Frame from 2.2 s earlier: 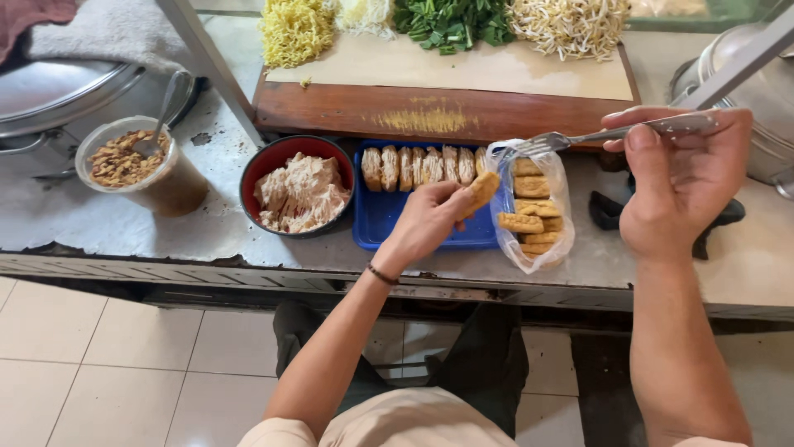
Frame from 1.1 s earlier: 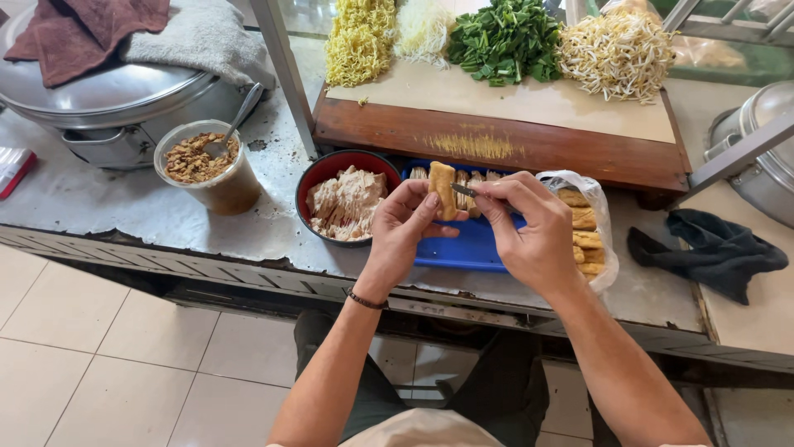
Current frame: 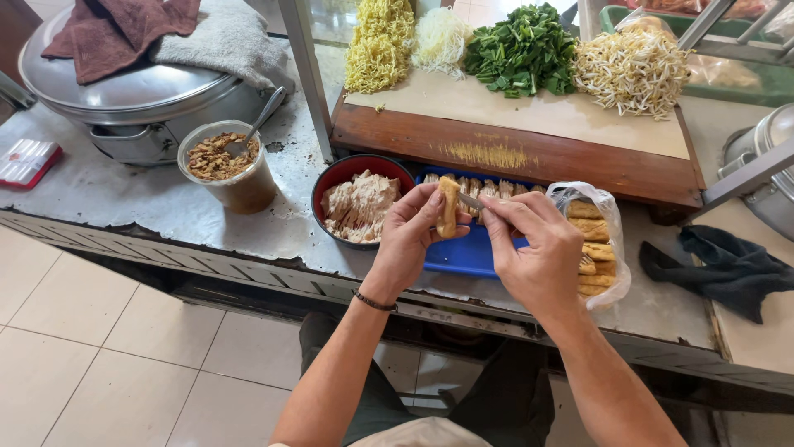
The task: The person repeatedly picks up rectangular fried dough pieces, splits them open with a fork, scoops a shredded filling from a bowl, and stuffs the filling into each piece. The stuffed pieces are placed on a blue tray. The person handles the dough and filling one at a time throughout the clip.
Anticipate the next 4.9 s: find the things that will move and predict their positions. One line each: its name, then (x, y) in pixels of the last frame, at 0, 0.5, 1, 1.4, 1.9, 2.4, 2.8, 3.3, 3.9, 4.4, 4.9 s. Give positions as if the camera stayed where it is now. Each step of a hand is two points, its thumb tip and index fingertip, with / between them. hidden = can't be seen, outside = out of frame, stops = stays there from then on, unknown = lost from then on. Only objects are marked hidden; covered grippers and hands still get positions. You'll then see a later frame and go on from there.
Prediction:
metal fork: (526, 231) (530, 238) (537, 235) (529, 227) (532, 227) (526, 225) (524, 232) (534, 239) (517, 237) (512, 243) (501, 233)
rectangular fried dough piece: (448, 206) (450, 209) (457, 210) (458, 208) (456, 199) (453, 196) (444, 188) (460, 195) (460, 198) (453, 191) (437, 192)
left hand: (440, 194)/(453, 190) (452, 197)/(454, 193) (456, 200)/(456, 197) (463, 201)/(459, 195) (456, 198)/(455, 196) (449, 196)/(453, 192) (442, 194)/(445, 191) (453, 200)/(454, 192) (454, 201)/(452, 191) (446, 198)/(447, 189) (446, 200)/(426, 164)
right hand: (487, 204)/(482, 201) (477, 208)/(472, 205) (486, 207)/(480, 200) (477, 204)/(470, 202) (482, 200)/(479, 197) (475, 202)/(470, 201) (480, 207)/(475, 206) (485, 210)/(478, 209) (469, 213)/(464, 214) (465, 219)/(462, 218) (461, 214)/(456, 207)

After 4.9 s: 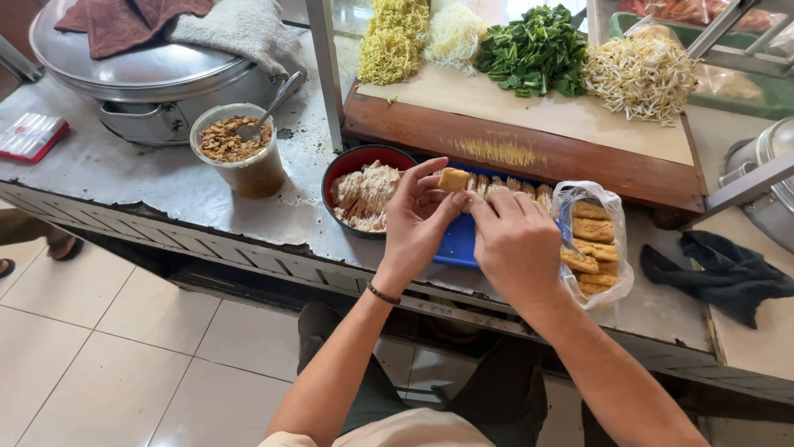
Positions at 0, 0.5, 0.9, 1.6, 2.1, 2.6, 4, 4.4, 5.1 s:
metal fork: (515, 227) (497, 215) (478, 220) (410, 171) (387, 187) (368, 180) (444, 154) (440, 159) (439, 165)
rectangular fried dough piece: (454, 184) (425, 189) (418, 195) (314, 187) (314, 194) (311, 197) (361, 183) (368, 173) (378, 175)
left hand: (462, 192)/(444, 156) (426, 197)/(411, 156) (415, 198)/(402, 163) (318, 187)/(305, 162) (318, 193)/(305, 172) (311, 196)/(298, 174) (364, 183)/(346, 163) (374, 182)/(367, 166) (374, 183)/(366, 159)
right hand: (476, 207)/(471, 200) (463, 202)/(459, 194) (449, 209)/(443, 198) (407, 165)/(418, 166) (385, 175)/(398, 175) (367, 165)/(381, 170) (465, 148)/(473, 159) (455, 151)/(467, 161) (443, 163)/(456, 169)

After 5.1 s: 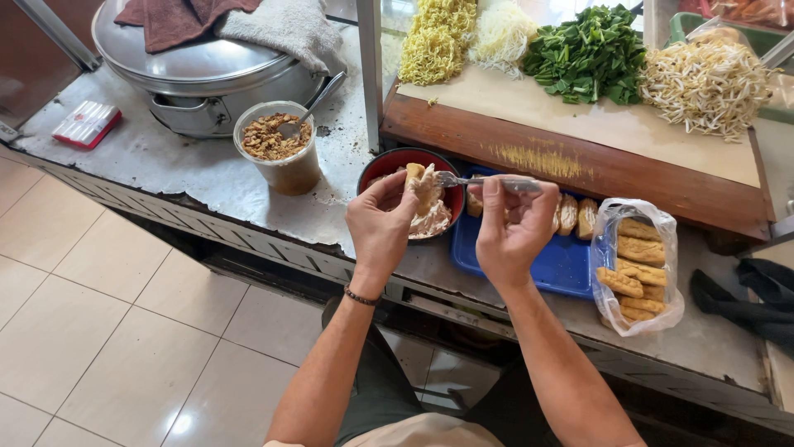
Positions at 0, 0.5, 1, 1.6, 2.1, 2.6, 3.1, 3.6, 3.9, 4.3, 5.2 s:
metal fork: (486, 183) (460, 226) (464, 232) (486, 222) (499, 197) (497, 175) (440, 246) (504, 183) (435, 186) (405, 206) (461, 166)
rectangular fried dough piece: (419, 186) (425, 179) (416, 174) (409, 174) (425, 192) (435, 209) (415, 190) (423, 229) (358, 195) (359, 199) (363, 199)
left hand: (414, 194)/(407, 169) (420, 190)/(410, 165) (414, 187)/(404, 162) (432, 199)/(403, 163) (424, 212)/(411, 172) (437, 226)/(424, 186) (413, 205)/(407, 185) (412, 248)/(423, 199) (356, 207)/(345, 172) (359, 210)/(346, 180) (359, 211)/(350, 182)
right hand: (491, 180)/(504, 187) (452, 233)/(465, 240) (485, 266)/(486, 272) (505, 238)/(533, 249) (536, 196)/(559, 198) (503, 171)/(519, 168) (458, 286)/(463, 294) (520, 182)/(549, 174) (443, 180)/(454, 182) (392, 208)/(399, 209) (485, 160)/(495, 166)

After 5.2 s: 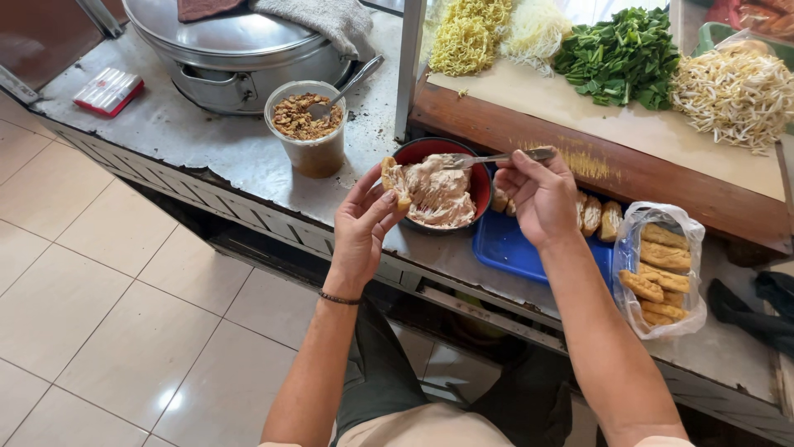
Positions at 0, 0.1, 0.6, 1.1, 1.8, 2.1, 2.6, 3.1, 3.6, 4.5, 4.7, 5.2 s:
metal fork: (494, 158) (506, 151) (519, 162) (488, 211) (544, 208) (538, 195) (568, 187) (501, 229) (544, 200) (525, 200) (513, 197) (490, 175)
rectangular fried dough piece: (395, 184) (404, 181) (438, 179) (455, 174) (454, 172) (470, 188) (473, 185) (455, 174) (465, 177) (429, 181) (435, 183) (411, 181)
left hand: (392, 196)/(382, 166) (402, 195)/(390, 165) (440, 193)/(422, 160) (451, 186)/(443, 159) (444, 181)/(439, 158) (455, 191)/(462, 172) (460, 189)/(463, 169) (448, 179)/(443, 163) (474, 189)/(448, 164) (434, 184)/(413, 182) (440, 188)/(422, 185) (415, 187)/(397, 178)
right hand: (519, 153)/(529, 160) (530, 148)/(541, 153) (536, 158)/(557, 164) (495, 240)/(496, 249) (570, 222)/(587, 236) (575, 199)/(588, 202) (586, 204)/(606, 212) (506, 257)/(511, 272) (583, 216)/(591, 232) (544, 206)/(556, 224) (544, 207)/(553, 222) (505, 168)/(522, 171)

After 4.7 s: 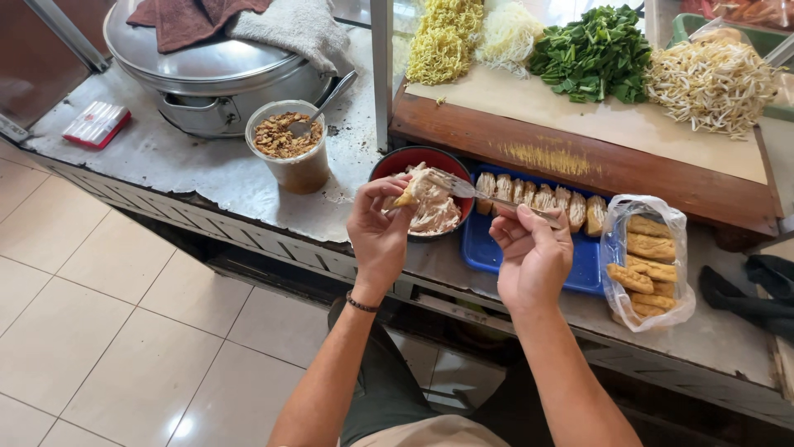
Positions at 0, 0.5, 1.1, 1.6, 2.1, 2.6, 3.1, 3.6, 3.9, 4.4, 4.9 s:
metal fork: (493, 199) (471, 179) (489, 193) (510, 190) (597, 224) (645, 260) (665, 260) (597, 248) (578, 237) (562, 230) (575, 229)
rectangular fried dough piece: (413, 191) (392, 190) (401, 194) (412, 199) (479, 218) (551, 240) (584, 247) (513, 229) (508, 227) (500, 223) (498, 221)
left hand: (419, 196)/(401, 194) (396, 196)/(378, 189) (410, 197)/(391, 195) (416, 202)/(397, 193) (479, 222)/(474, 206) (550, 252)/(542, 244) (585, 260)/(578, 250) (509, 239)/(503, 229) (492, 239)/(490, 235) (506, 249)/(504, 244) (512, 251)/(502, 246)
right hand: (524, 207)/(534, 221) (485, 171)/(501, 173) (522, 196)/(533, 202) (544, 184)/(560, 192) (620, 220)/(641, 236) (658, 255)/(675, 263) (676, 258)/(693, 262) (603, 244)/(609, 245) (581, 235)/(588, 236) (568, 228)/(574, 225) (581, 226)/(591, 229)

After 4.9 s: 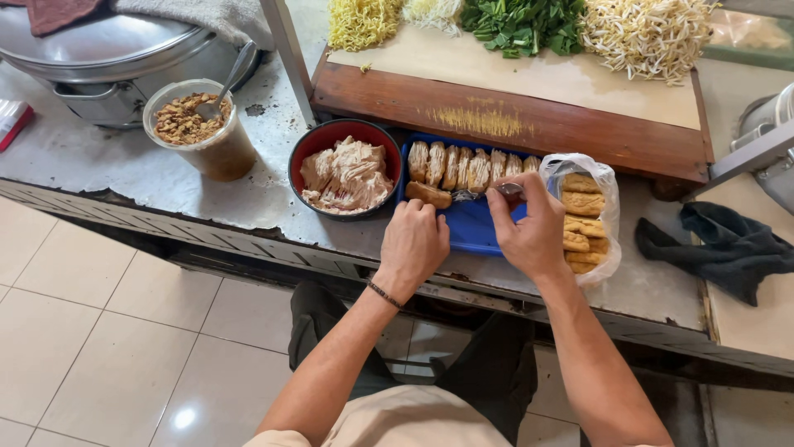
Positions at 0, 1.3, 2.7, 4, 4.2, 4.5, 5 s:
metal fork: (486, 192) (486, 200) (735, 217) (470, 201) (469, 199) (479, 202) (475, 198)
left hand: (440, 221)/(432, 216) (455, 225)/(437, 202) (565, 198)/(576, 203) (406, 182)/(403, 147) (406, 180)/(404, 148) (421, 182)/(410, 131) (421, 178)/(408, 141)
right hand: (492, 189)/(501, 191) (493, 199)/(503, 205) (769, 223)/outside (439, 185)/(438, 190) (440, 184)/(442, 190) (437, 181)/(436, 186) (442, 178)/(444, 184)

